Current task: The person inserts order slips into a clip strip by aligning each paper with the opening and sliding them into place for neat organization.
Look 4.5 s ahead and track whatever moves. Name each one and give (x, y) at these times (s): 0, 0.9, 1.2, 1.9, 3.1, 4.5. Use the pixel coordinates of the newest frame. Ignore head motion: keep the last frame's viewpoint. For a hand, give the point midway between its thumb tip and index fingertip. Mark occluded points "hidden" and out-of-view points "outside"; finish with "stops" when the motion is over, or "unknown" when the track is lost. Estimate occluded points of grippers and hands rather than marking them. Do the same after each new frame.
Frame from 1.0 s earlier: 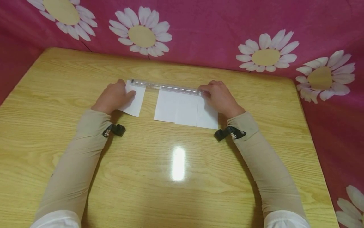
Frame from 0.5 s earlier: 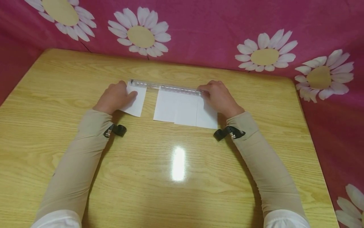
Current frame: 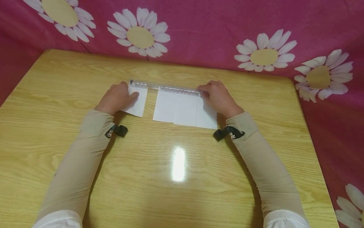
white paper order slip: (135, 100) (139, 101) (141, 101) (142, 101) stops
left hand: (137, 93) (141, 89) (142, 89) (143, 89) (146, 91) (147, 91)

